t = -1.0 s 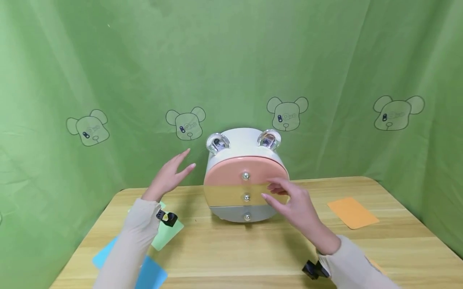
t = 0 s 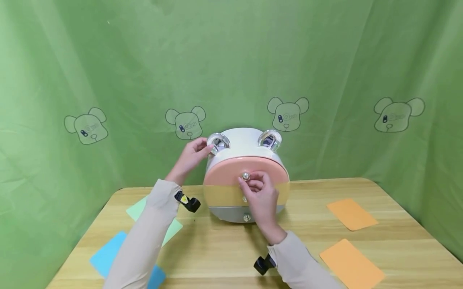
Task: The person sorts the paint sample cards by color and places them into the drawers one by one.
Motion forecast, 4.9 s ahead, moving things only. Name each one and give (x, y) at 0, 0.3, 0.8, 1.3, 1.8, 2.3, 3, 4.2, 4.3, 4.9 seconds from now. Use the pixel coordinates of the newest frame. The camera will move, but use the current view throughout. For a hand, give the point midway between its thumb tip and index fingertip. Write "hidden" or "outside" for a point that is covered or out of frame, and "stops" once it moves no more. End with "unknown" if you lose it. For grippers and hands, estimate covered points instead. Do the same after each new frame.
pink drawer with silver knob: (246, 172) (246, 171) (247, 171) (247, 178) (248, 185) (249, 190) (249, 196) stops
right hand: (255, 177) (255, 175) (257, 175) (258, 186) (259, 200) (259, 208) (262, 227) (307, 228) (323, 219) (354, 197)

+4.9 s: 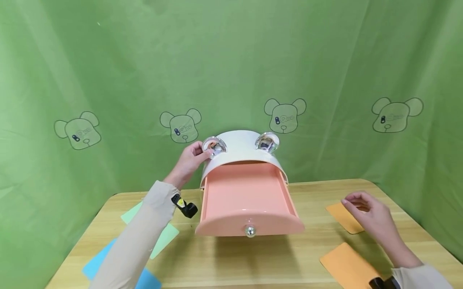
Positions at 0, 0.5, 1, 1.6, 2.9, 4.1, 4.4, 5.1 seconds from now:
orange paint sample card: (347, 217) (347, 217) (347, 217) (351, 214) (351, 213) (348, 210) (340, 200) (304, 182)
right hand: (353, 199) (372, 207) unknown

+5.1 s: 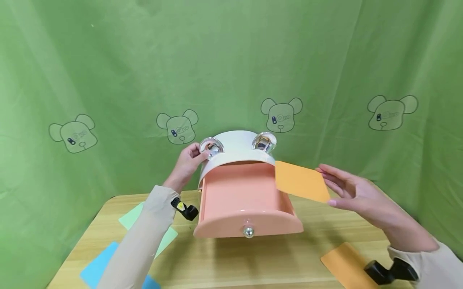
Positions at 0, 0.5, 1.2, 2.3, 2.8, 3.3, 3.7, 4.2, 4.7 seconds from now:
orange paint sample card: (302, 181) (259, 191) (252, 200) stops
orange paint sample card: (350, 267) (350, 267) (350, 267) (350, 267) (350, 267) (354, 267) (350, 267) (345, 265) (339, 258)
right hand: (334, 182) (289, 184) (290, 180) (370, 248) (374, 255) (373, 257) (369, 257) (367, 256) (362, 252)

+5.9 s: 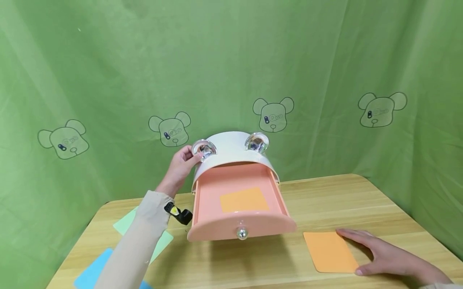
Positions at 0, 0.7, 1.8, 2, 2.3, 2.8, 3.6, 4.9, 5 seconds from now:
pink drawer with silver knob: (239, 202) (239, 202) (239, 202) (239, 202) (239, 202) (239, 202) (240, 203) (236, 182) (235, 180)
orange paint sample card: (331, 252) (325, 241) (277, 188) (261, 188) (247, 192) (243, 198) (243, 198) hidden hidden
right hand: (356, 247) (350, 238) (307, 184) (290, 185) (275, 187) (280, 189) (260, 240) (246, 189) (246, 186)

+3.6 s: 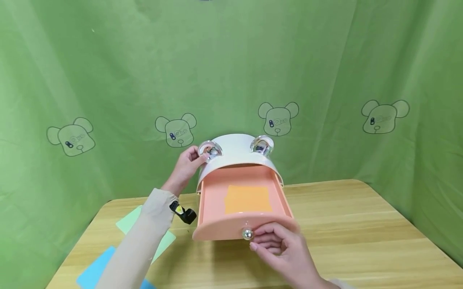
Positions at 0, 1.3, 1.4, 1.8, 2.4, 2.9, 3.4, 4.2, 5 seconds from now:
pink drawer with silver knob: (245, 204) (240, 183) (240, 181) stops
yellow drawer with silver knob: hidden (239, 204) (239, 204) (239, 204) (239, 204) (239, 204) (241, 203) (242, 201) (245, 214)
left hand: (219, 156) (219, 156) (219, 156) (219, 155) (213, 158) (241, 199) (252, 205) (256, 203) (261, 229)
right hand: (265, 241) (251, 191) (250, 187) (251, 183) (286, 155) (278, 151) stops

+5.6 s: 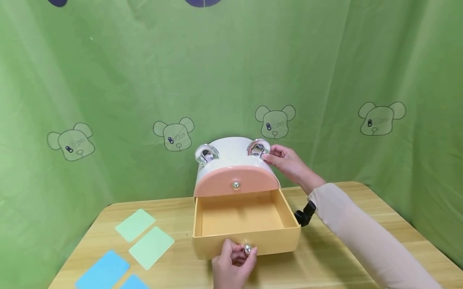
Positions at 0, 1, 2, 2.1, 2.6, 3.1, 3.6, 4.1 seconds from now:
left hand: (261, 250) (257, 260) (138, 199) (135, 200) (131, 212) (132, 224) (133, 227) (134, 228)

